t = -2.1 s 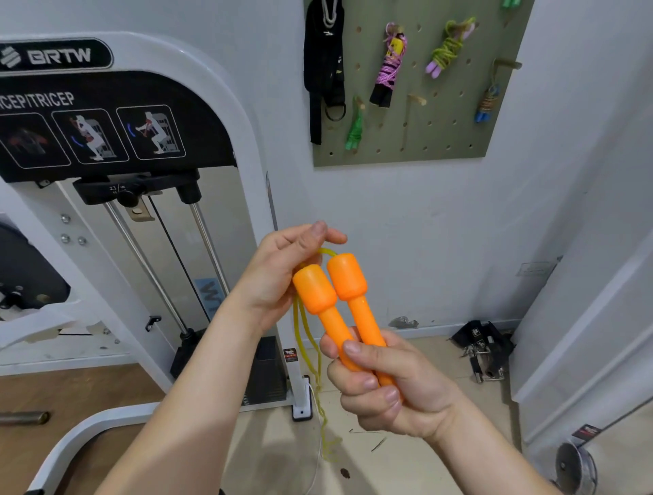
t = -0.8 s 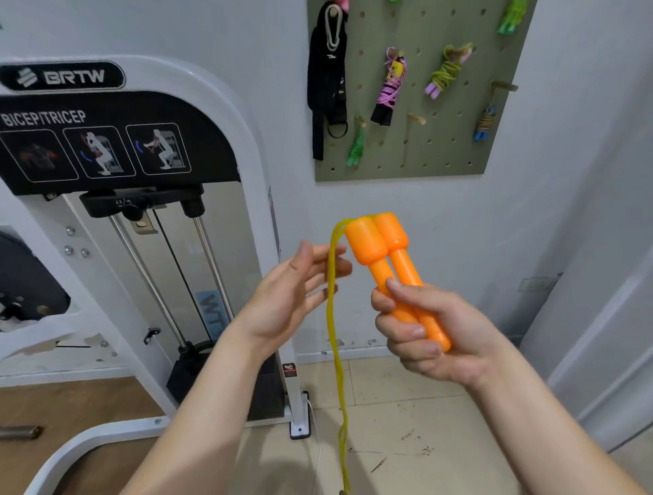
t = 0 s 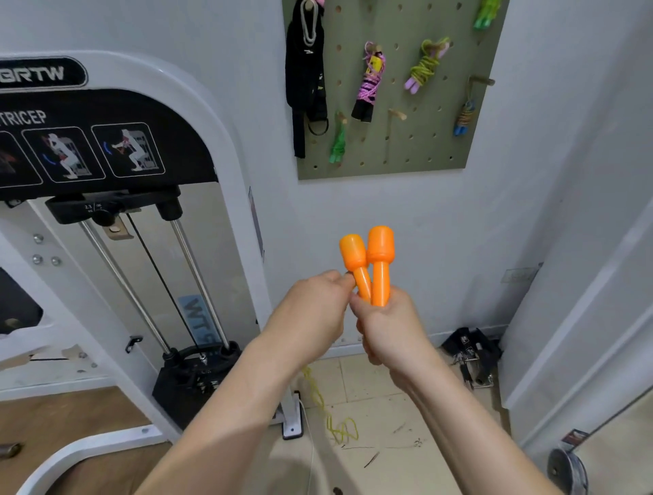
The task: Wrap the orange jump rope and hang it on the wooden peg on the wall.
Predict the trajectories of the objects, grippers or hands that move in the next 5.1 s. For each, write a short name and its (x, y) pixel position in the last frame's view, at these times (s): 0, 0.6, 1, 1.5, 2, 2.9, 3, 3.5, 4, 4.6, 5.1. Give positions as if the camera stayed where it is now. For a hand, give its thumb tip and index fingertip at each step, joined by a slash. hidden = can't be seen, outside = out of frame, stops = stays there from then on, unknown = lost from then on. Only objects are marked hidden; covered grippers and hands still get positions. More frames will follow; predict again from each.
orange jump rope with yellow cord: (371, 281) (360, 336) (354, 390) (353, 359) (361, 254) (367, 334) (370, 339) (364, 342) (322, 290) (327, 246) (317, 263)
left hand: (343, 295)/(350, 291) (346, 329)/(347, 315) (352, 378)/(350, 364) (353, 300)/(366, 328) (339, 262)/(348, 287) (363, 339)/(356, 316) (373, 331)/(361, 318) (354, 316)/(358, 313) (341, 278)/(355, 302) (348, 292)/(337, 267) (331, 284)/(338, 295)
right hand: (355, 297)/(363, 306) (392, 339)/(386, 339) (415, 365)/(409, 365) (370, 306)/(346, 293) (359, 278)/(359, 261) (394, 330)/(395, 333) (396, 333)/(401, 333) (338, 285)/(394, 302) (334, 217)/(352, 266) (378, 212)/(369, 255) (340, 219)/(353, 252)

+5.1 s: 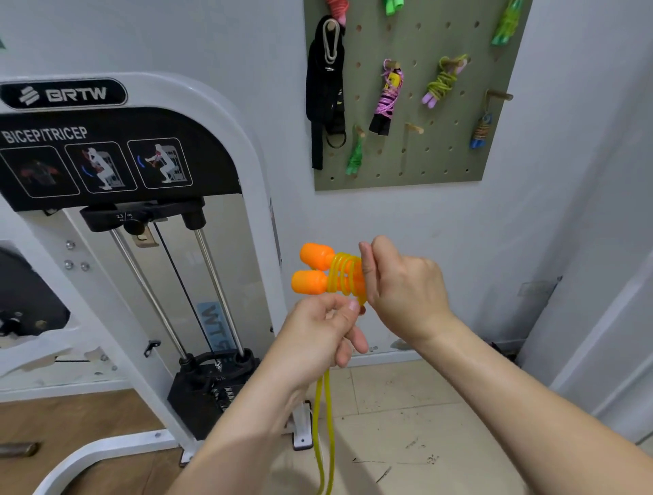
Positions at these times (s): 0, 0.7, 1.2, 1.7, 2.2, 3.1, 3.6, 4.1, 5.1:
orange jump rope with yellow cord: (344, 277) (363, 352) (323, 314) (334, 269) (355, 257) (379, 331) (364, 356) (337, 330) (372, 273)
left hand: (357, 297)/(364, 308) (370, 317)/(363, 318) unknown
right hand: (369, 235)/(379, 266) (347, 283)/(378, 309) (340, 221)/(362, 254) (382, 201)/(386, 241) (409, 215)/(406, 245) (373, 268)/(388, 273) (368, 262)/(391, 292) (366, 237)/(379, 274) (436, 226)/(429, 250)

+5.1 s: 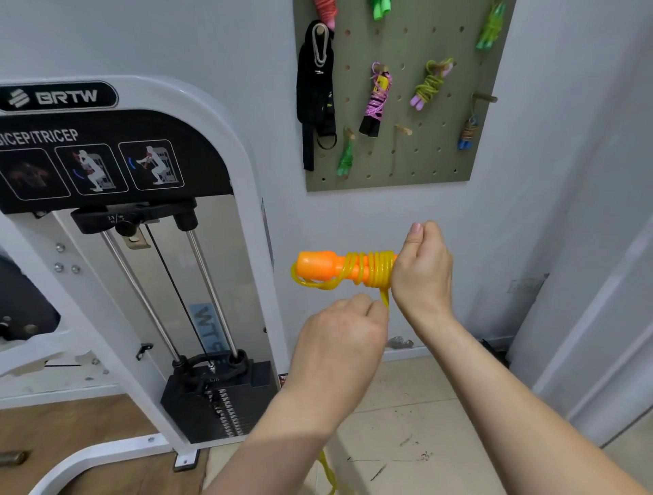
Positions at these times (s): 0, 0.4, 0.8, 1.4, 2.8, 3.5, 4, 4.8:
orange jump rope with yellow cord: (359, 268) (366, 296) (367, 333) (367, 298) (364, 291) (396, 321) (405, 316) (369, 285)
left hand: (361, 352)/(363, 342) (369, 327)/(353, 322) (358, 310)/(365, 295) (380, 292)/(373, 291) (385, 306)/(364, 284) (387, 319)/(388, 318) (396, 319)/(396, 303) (373, 313)/(359, 305)
right hand: (420, 222)/(413, 246) (379, 236)/(388, 248) (342, 251)/(362, 262) (384, 205)/(379, 202) (355, 272)/(360, 223) (379, 275)/(368, 277) (403, 261)/(357, 252) (395, 278)/(373, 282)

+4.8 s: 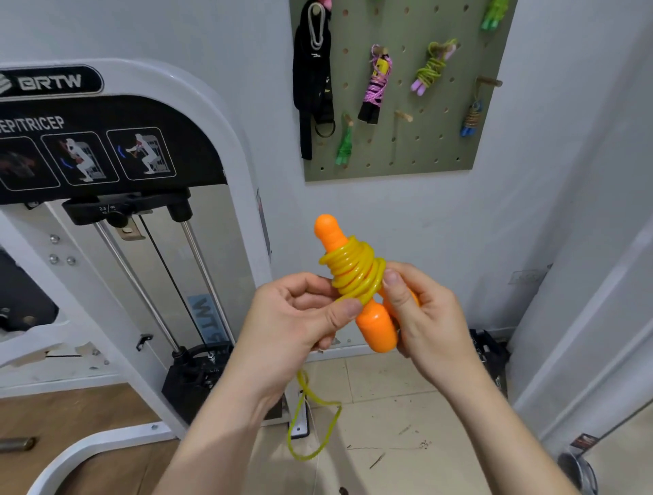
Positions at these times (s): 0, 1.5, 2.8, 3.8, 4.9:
orange jump rope with yellow cord: (359, 278) (372, 321) (401, 310) (415, 304) (433, 291)
left hand: (362, 307)/(349, 299) (387, 343)/(378, 313) (402, 341)/(369, 337) (409, 319)/(403, 339) (419, 321)/(371, 305)
right hand: (387, 271)/(365, 275) (357, 265)/(349, 273) (382, 252)/(409, 247) (418, 243)/(391, 216) (426, 241)/(404, 226)

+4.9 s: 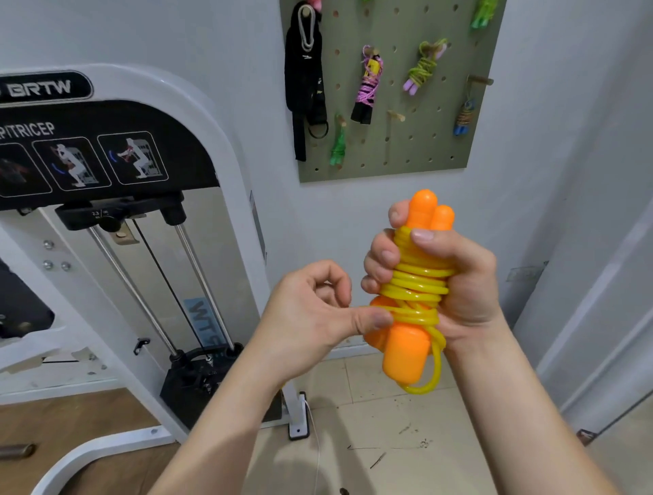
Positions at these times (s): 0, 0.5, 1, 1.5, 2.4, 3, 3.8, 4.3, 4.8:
orange jump rope with yellow cord: (416, 290) (413, 293) (350, 279) (388, 320) outside outside (641, 341) (610, 329) (577, 330)
left hand: (403, 320)/(358, 305) (406, 321)/(389, 318) (360, 306)/(321, 317) (394, 352)/(381, 355) (631, 385)/(575, 374) outside outside/(638, 332) (615, 365)/(617, 348) (643, 365)/(597, 356)
right hand: (407, 240)/(387, 226) (390, 230)/(345, 224) (377, 225)/(383, 204) (363, 311)/(355, 280) outside/(606, 273) outside/(608, 265) (586, 286)/(588, 305) (567, 274)/(573, 293) (555, 284)/(539, 296)

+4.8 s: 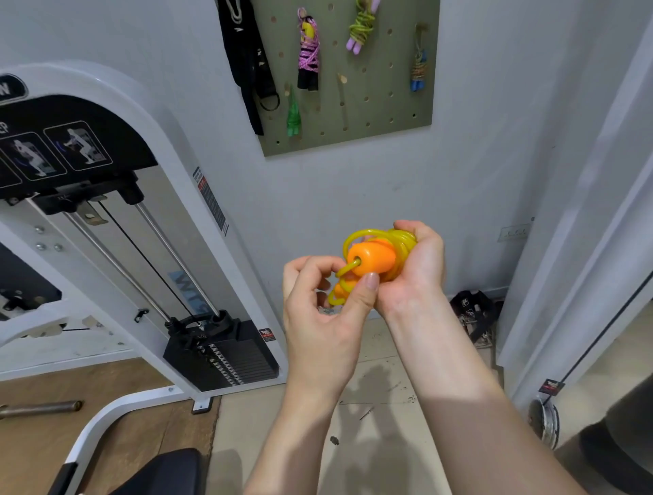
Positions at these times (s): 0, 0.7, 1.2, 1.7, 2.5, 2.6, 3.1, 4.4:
orange jump rope with yellow cord: (375, 257) (398, 282) (396, 276) (395, 272) (385, 317) (390, 318) (352, 347) (367, 227)
left hand: (375, 275)/(356, 272) (353, 353)/(373, 320) (340, 326)/(354, 286) (337, 324)/(348, 317) (344, 287)/(375, 275) (337, 291)/(373, 277) (326, 278)/(339, 273) (324, 179)/(313, 213)
right hand: (382, 221)/(380, 235) (400, 251)/(408, 263) (411, 242)/(426, 249) (383, 253)/(418, 230) (370, 283)/(369, 310) (370, 276)/(371, 311) (361, 303)/(341, 309) (345, 258)/(364, 183)

